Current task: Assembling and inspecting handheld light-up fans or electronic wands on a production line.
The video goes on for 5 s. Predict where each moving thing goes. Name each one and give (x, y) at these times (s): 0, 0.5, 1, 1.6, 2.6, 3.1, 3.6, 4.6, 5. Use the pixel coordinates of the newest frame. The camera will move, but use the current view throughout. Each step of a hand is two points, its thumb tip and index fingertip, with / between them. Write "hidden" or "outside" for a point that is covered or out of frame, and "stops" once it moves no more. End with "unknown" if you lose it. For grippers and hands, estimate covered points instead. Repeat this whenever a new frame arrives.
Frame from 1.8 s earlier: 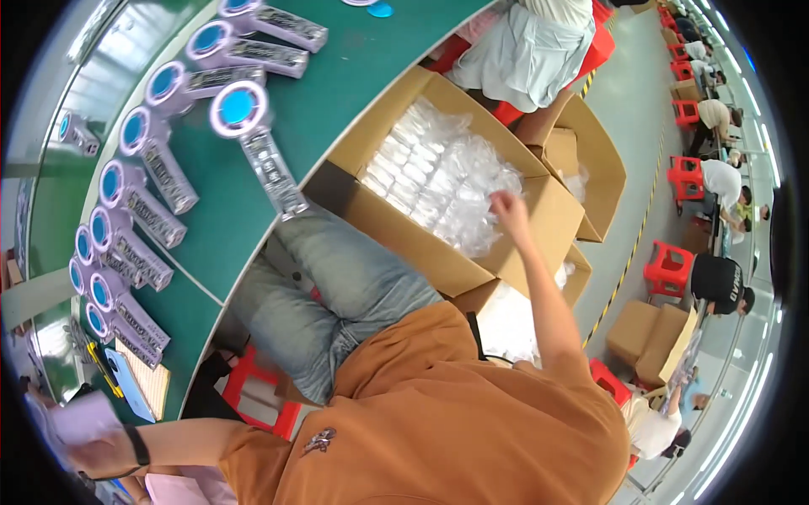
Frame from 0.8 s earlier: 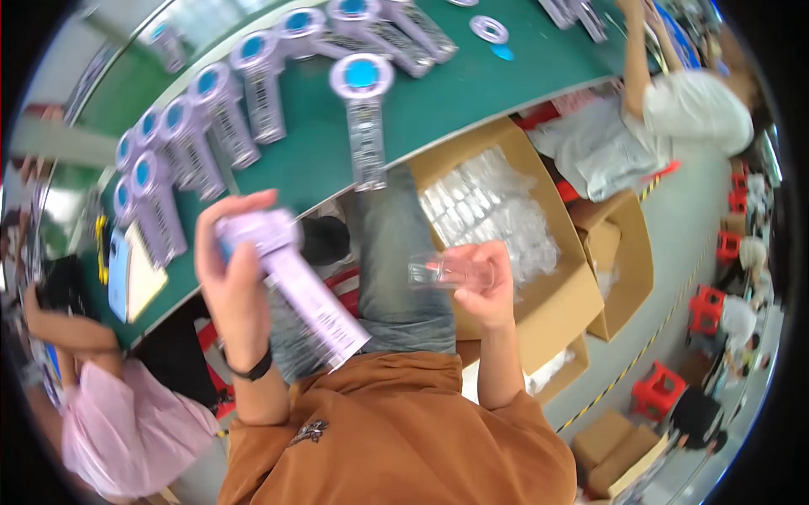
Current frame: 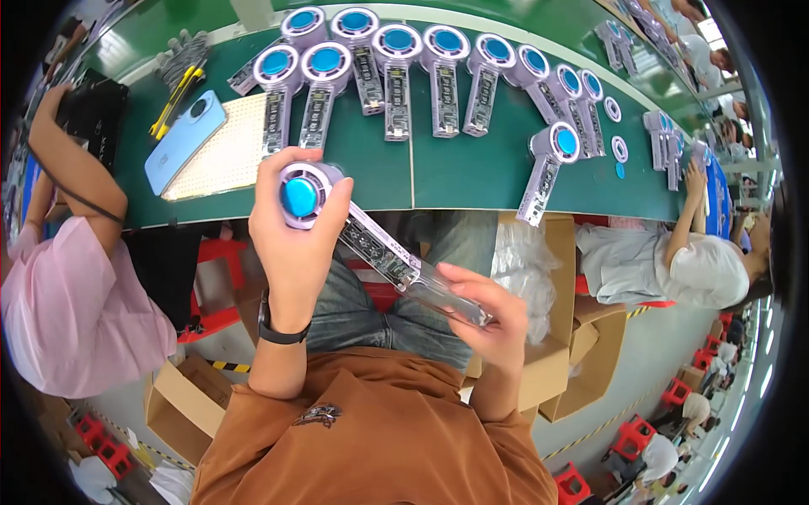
lilac handheld fan: (348, 230) (418, 267) (401, 266) (419, 256) outside stops
clear plastic handle cover: (447, 297) (446, 284) (433, 280) (452, 277) outside stops
left hand: (347, 187)/(317, 158) (359, 194)/(414, 232) (350, 204)/(390, 232) (398, 159)/(428, 203) (282, 39)/(290, 11) (237, 28)/(240, 16) (239, 16)/(248, 5) (238, 22)/(236, 12) (253, 20)/(248, 10)
right hand: (443, 313)/(450, 287) (435, 308)/(439, 263) (426, 300)/(427, 258) (444, 304)/(452, 280) (516, 6)/outside (481, 286)/(482, 284) (462, 274)/(477, 271) (506, 320)/(499, 315) (500, 339)/(502, 332)

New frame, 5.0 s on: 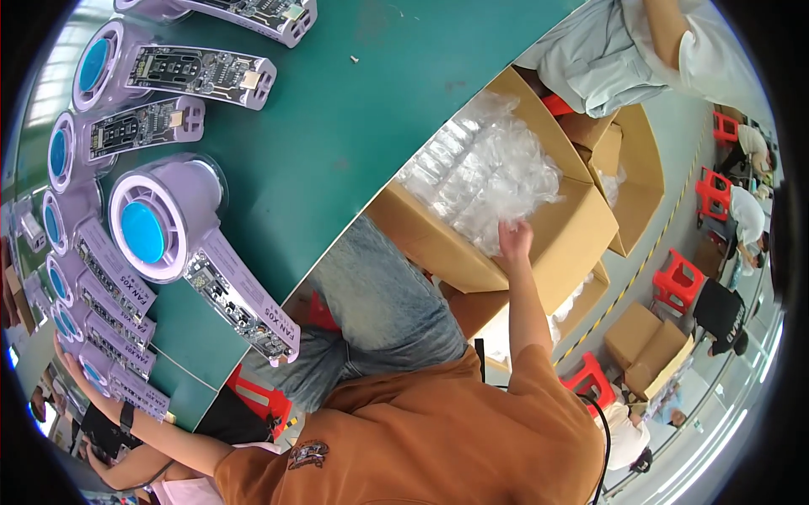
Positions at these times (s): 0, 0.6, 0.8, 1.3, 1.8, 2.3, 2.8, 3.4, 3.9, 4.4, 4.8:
lilac handheld fan: hidden (76, 377) (72, 376) (82, 391) (91, 410) (108, 481) (101, 481) (121, 477) (117, 466) (123, 445) (122, 442)
clear plastic handle cover: hidden hidden hidden hidden (506, 302) (167, 451) (141, 425) (139, 429) (128, 431) (139, 412) (138, 411)
left hand: (65, 352)/(57, 331) (69, 382)/(64, 363) (64, 390)/(67, 369) (64, 389)/(56, 364) (67, 410)/(54, 385) (70, 427)/(58, 403) (69, 424)/(56, 397) (78, 435)/(87, 396) (67, 407)/(93, 390) (72, 384)/(102, 375) (71, 385)/(97, 373)
right hand: (514, 221)/(512, 211) (463, 193)/(481, 186) (472, 200)/(491, 187) (440, 192)/(450, 181) (530, 278)/(503, 237) (197, 446)/(150, 425) (174, 417)/(134, 394) (161, 425)/(127, 396) (144, 424)/(120, 395) (162, 408)/(140, 375) (157, 403)/(137, 374)

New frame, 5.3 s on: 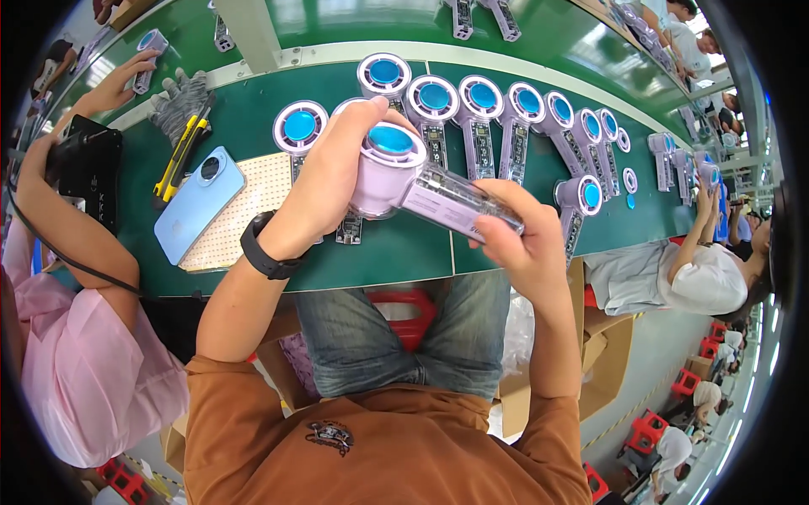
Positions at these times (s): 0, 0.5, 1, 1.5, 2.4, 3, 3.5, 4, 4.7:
lilac handheld fan: (427, 187) (419, 193) outside outside stops
clear plastic handle cover: (468, 205) (458, 220) outside (349, 12) stops
lilac handheld fan: (461, 15) (461, 15) (461, 15) outside (481, 370) (492, 340) stops
left hand: (369, 98)/(409, 139) (356, 77)/(406, 125) (280, 53)/(287, 59) (275, 49)/(291, 60) (466, 345)/(471, 336) (511, 338)/(494, 307) (506, 335)/(496, 306) (491, 333)/(489, 305) (493, 330)/(491, 306)
right hand: (472, 222)/(470, 194) (461, 266)/(464, 214) outside (410, 13)/(449, 10) (547, 312)/(537, 316) (463, 294)/(472, 294) (480, 310)/(481, 311) (502, 308)/(487, 312) (525, 323)/(517, 333)

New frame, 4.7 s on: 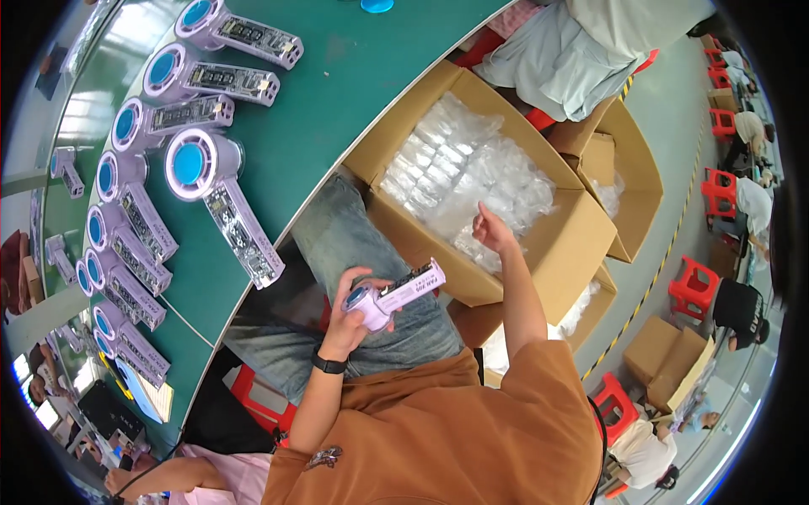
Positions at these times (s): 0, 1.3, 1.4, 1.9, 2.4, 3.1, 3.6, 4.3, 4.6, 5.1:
lilac handheld fan: (392, 297) (325, 323) (319, 343) (291, 397) (298, 385) (310, 379) (138, 323) (64, 217) (55, 195) (55, 195)
clear plastic handle cover: hidden (434, 270) (426, 292) (324, 377) (323, 373) (332, 368) (144, 399) (68, 234) (63, 203) (63, 203)
lilac handheld fan: (66, 170) (66, 170) (66, 170) (66, 170) (66, 170) (66, 170) (66, 170) (54, 221) (50, 250) (50, 308)
left hand: (361, 310)/(367, 265) (317, 361)/(302, 302) (316, 377)/(301, 318) (237, 406)/(292, 372) (256, 371)/(297, 367) (270, 367)/(305, 367) (85, 396)/(96, 372) (70, 306)/(83, 309) (71, 308)/(84, 312) (71, 410)/(59, 382)
right hand: (483, 204)/(481, 222) (448, 287)/(433, 251) (438, 305)/(419, 267) (349, 385)/(316, 361) (341, 380)/(318, 356) (350, 375)/(323, 353) (192, 377)/(180, 331) (67, 208)/(71, 162) (69, 251)/(75, 224) (59, 342)/(47, 297)

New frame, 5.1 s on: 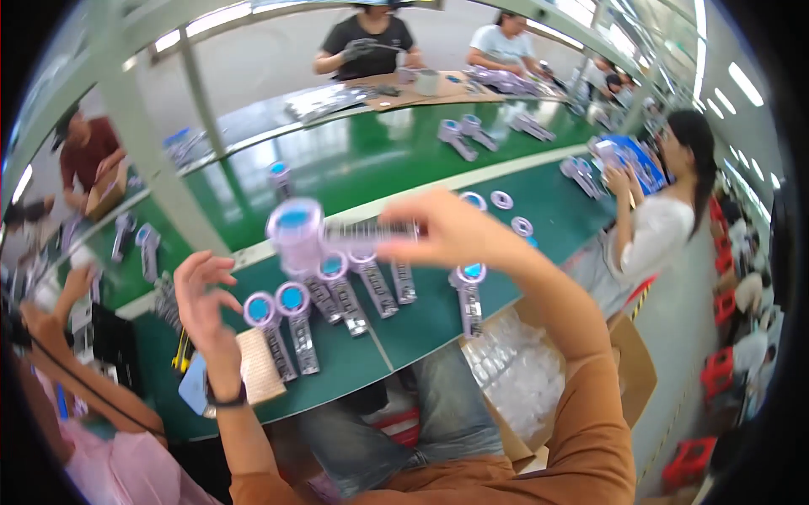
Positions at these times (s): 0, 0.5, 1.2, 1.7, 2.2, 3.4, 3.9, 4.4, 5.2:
lilac handheld fan: (335, 235) (379, 373) (355, 374) (355, 374) (363, 375) (371, 377) (383, 380) (392, 377) (385, 421)
clear plastic handle cover: hidden hidden hidden hidden hidden hidden hidden (515, 366) (477, 397)
left hand: (213, 290)/(218, 264) (357, 335)/(391, 347) (352, 322)/(365, 341) (350, 325)/(367, 342) (354, 326)/(373, 341) (356, 328)/(379, 343) (356, 330)/(383, 344) (345, 339)/(391, 348) (319, 408)/(372, 404)
right hand: (383, 258)/(382, 233) (517, 378)/(506, 381) (446, 372)/(449, 373) (449, 373)/(457, 377) (469, 383)/(469, 394) (526, 366)/(523, 360) (466, 395)/(469, 385) (530, 363)/(524, 349) (485, 394)/(475, 382)

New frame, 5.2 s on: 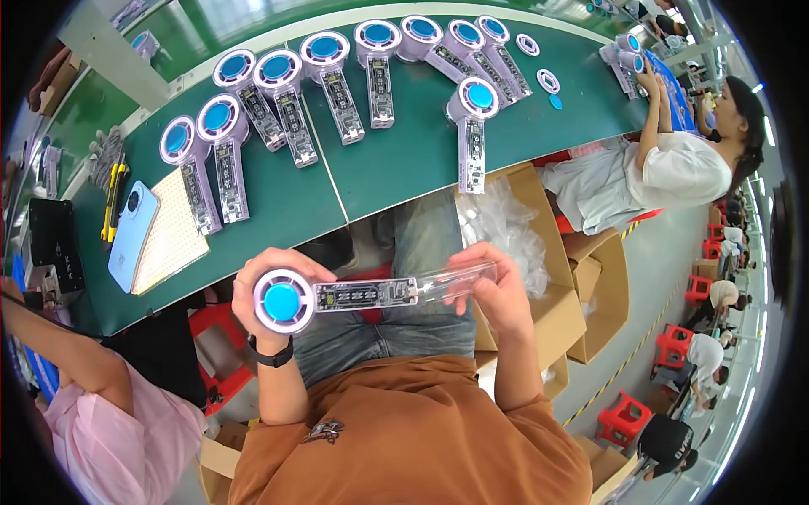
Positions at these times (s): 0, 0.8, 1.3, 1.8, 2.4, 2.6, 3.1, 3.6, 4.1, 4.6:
lilac handheld fan: (329, 298) (372, 294) (371, 291) (380, 316) (395, 323) (394, 326) (390, 336) (386, 331) (381, 331) (387, 344)
clear plastic handle cover: (455, 282) (411, 294) (408, 295) (416, 317) (429, 322) (429, 325) (423, 341) (418, 333) (411, 331) (418, 341)
left hand: (232, 281)/(310, 273) (291, 259)/(353, 279) (296, 255)/(351, 268) (325, 260)/(380, 301) (339, 273)/(388, 308) (337, 277)/(386, 310) (343, 292)/(384, 321) (334, 289)/(378, 315) (330, 296)/(371, 317) (334, 310)/(375, 331)
right hand: (468, 281)/(456, 259) (408, 320)/(410, 294) (402, 319)/(402, 298) (416, 339)/(421, 313) (429, 345)/(428, 323) (428, 347)/(429, 326) (424, 363)/(424, 334) (420, 356)/(420, 332) (414, 349)/(418, 330) (419, 358)/(425, 343)

